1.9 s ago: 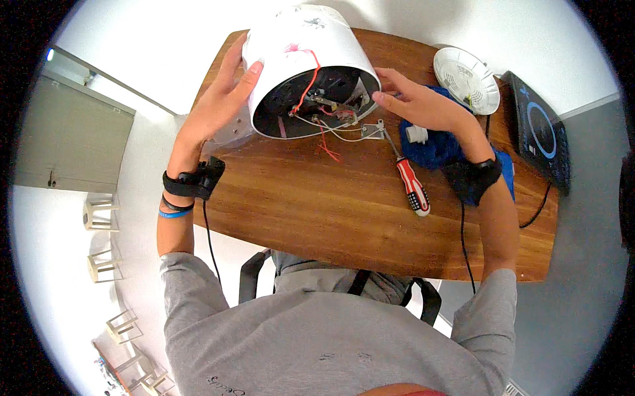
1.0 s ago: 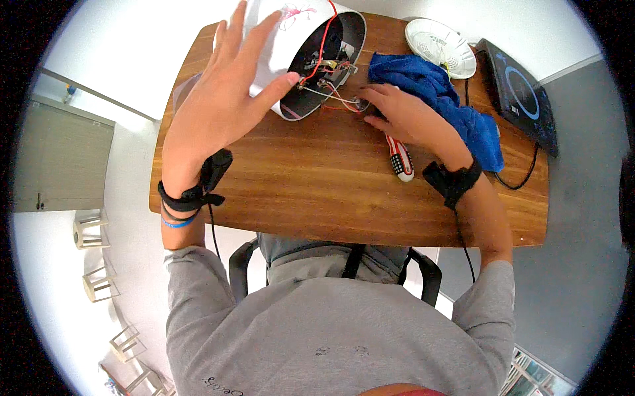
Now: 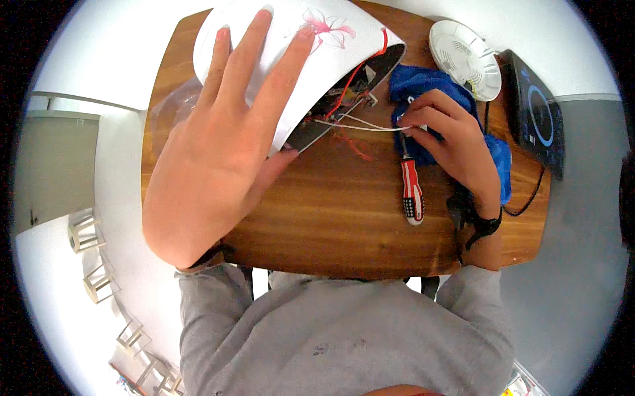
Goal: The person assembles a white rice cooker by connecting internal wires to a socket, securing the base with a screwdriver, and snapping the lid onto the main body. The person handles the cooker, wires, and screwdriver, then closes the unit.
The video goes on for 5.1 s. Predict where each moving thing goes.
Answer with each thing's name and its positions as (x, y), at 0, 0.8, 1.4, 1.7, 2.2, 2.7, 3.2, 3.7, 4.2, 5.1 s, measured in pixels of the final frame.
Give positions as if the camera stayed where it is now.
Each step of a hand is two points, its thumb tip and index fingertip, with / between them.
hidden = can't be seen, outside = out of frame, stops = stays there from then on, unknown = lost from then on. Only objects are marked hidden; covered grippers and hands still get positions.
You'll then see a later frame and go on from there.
white rice cooker body: (296, 64) (303, 52) (301, 59) (292, 59) (277, 61) (274, 63) (273, 60) (273, 68) (272, 64) (263, 58)
left hand: (259, 146)/(322, 34) (266, 160)/(320, 41) (279, 148)/(325, 35) (282, 148)/(319, 34) (285, 151)/(312, 39) (293, 143)/(312, 36) (300, 139)/(314, 29) (304, 140)/(319, 28) (299, 138)/(318, 27) (301, 136)/(312, 17)
right hand: (408, 133)/(408, 122) (413, 140)/(409, 131) (402, 108)/(402, 95) (381, 91)/(375, 77) (380, 86)/(369, 55) (391, 76)/(391, 37) (387, 69)/(393, 48) (389, 118)/(391, 105) (359, 138)/(360, 130) (358, 131)/(353, 117)

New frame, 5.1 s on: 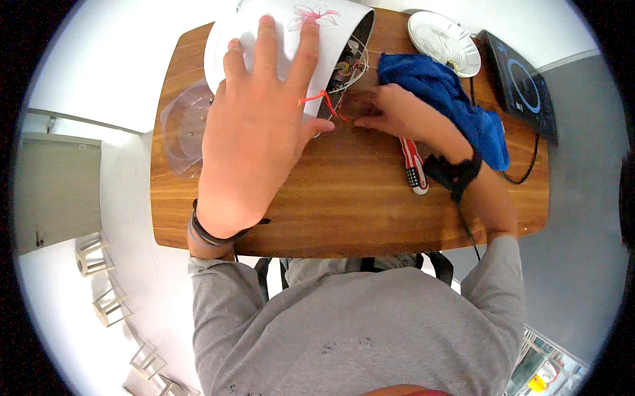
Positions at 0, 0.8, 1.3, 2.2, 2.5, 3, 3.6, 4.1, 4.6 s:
white rice cooker body: (288, 49) (280, 51) (278, 42) (281, 41) (283, 40) (283, 28) (282, 31) (287, 33) (282, 37)
round white plastic base cover: (444, 44) (444, 44) (444, 44) (444, 44) (444, 44) (444, 44) (453, 31) (460, 32) (426, 40)
blue cloth: (444, 97) (444, 97) (444, 97) (465, 95) (485, 103) (494, 91) stops
small white cylindrical part: (405, 102) (405, 102) (405, 102) (444, 109) (481, 113) (469, 106) stops
left hand: (317, 114)/(324, 18) (311, 115)/(312, 16) (310, 113)/(304, 18) (326, 102)/(312, 10) (332, 97)/(317, 6) (338, 76)/outside (332, 85)/(312, 0) (331, 83)/outside (329, 90)/(318, 2)
right hand: (360, 120)/(355, 109) (351, 98)/(349, 97) (317, 114)/(309, 109) (441, 118)/(438, 111) (473, 119)/(472, 111) (473, 49)/(485, 42) (450, 54)/(452, 46) (454, 51)/(455, 46) (415, 66)/(406, 59)

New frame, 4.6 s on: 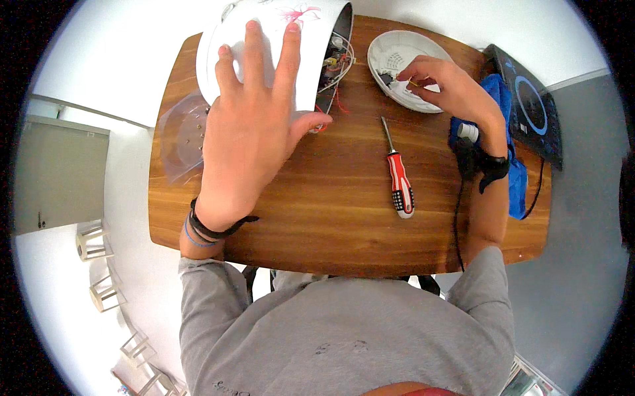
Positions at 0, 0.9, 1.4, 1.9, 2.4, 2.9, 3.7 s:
round white plastic base cover: (410, 71) (395, 90) (387, 89) (388, 87) (402, 89) (419, 95) (424, 89)
left hand: (316, 115)/(301, 26) (318, 94)/(287, 10) (318, 95)/(289, 21) (244, 117)/(231, 84) (197, 144)/(201, 138) (214, 150)/(215, 142) (373, 100)/(376, 86)
right hand: (413, 88)/(404, 79) (398, 99)/(385, 94) (394, 100)/(380, 92) (388, 113)/(371, 97) (388, 113)/(374, 102) (393, 104)/(385, 100) (392, 100)/(388, 94)

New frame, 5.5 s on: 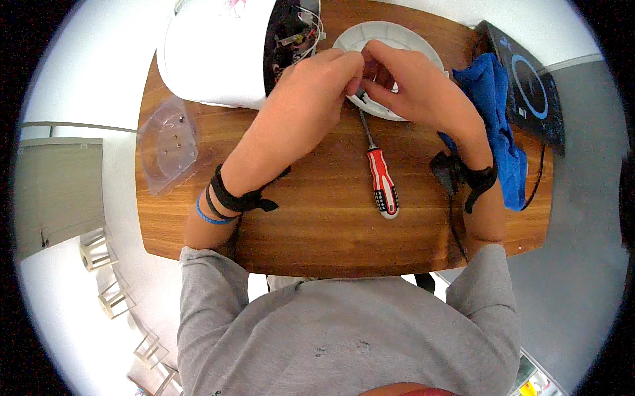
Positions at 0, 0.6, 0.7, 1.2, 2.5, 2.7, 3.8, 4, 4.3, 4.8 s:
left hand: (345, 83)/(346, 78) (330, 94)/(342, 92) (329, 96)/(342, 94) (343, 80)/(347, 77) (319, 86)/(324, 42) (320, 87)/(321, 43) (326, 80)/(322, 45) (315, 69)/(310, 39) (312, 65)/(305, 50) (315, 69)/(309, 64)
right hand: (362, 85)/(367, 69) (362, 93)/(363, 77) (361, 95)/(361, 77) (362, 83)/(361, 66) (363, 73)/(371, 64) (362, 73)/(370, 66) (362, 72)/(369, 62) (360, 72)/(368, 62) (359, 71)/(366, 60) (351, 76)/(356, 67)

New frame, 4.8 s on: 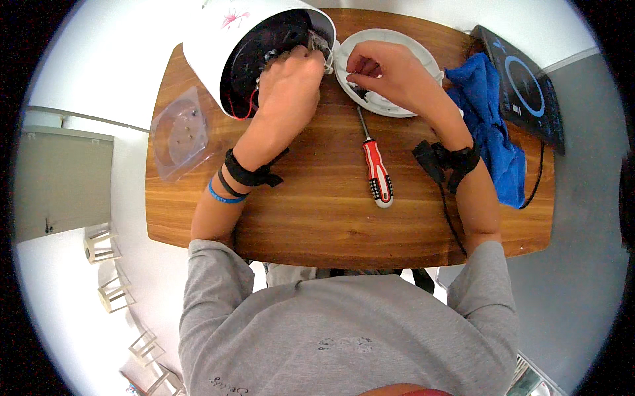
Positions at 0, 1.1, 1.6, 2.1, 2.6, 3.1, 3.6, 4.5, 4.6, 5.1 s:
white rice cooker body: (258, 51) (268, 57) (268, 61) (270, 61) (270, 64) stops
left hand: (318, 70)/(313, 65) (322, 76)/(327, 66) (324, 76)/(327, 67) (327, 77)/(330, 68) (332, 77)/(336, 62) (328, 74)/(332, 62) stops

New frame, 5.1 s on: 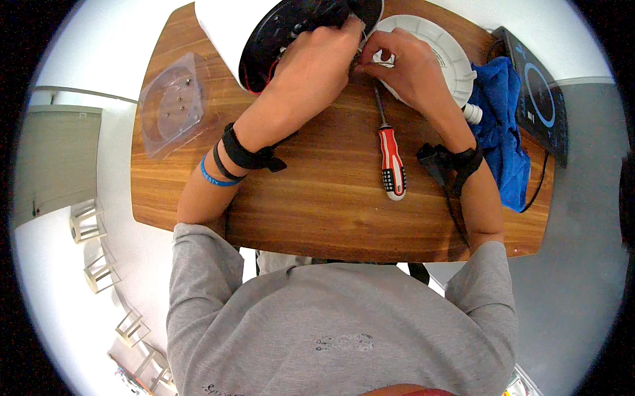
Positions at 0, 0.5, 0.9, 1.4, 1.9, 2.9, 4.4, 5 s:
left hand: (346, 51)/(350, 40) (345, 52)/(348, 42) (345, 52)/(347, 43) (345, 56)/(347, 49) (347, 59)/(350, 51) (346, 61)/(348, 49) (351, 62)/(346, 51) (355, 59)/(349, 54)
right hand: (362, 66)/(368, 56) (363, 63)/(371, 55) (366, 62)/(371, 52) (366, 63)/(364, 55) (363, 64)/(368, 55) (364, 67)/(366, 55) (369, 62)/(373, 54) (398, 164)/(402, 128)

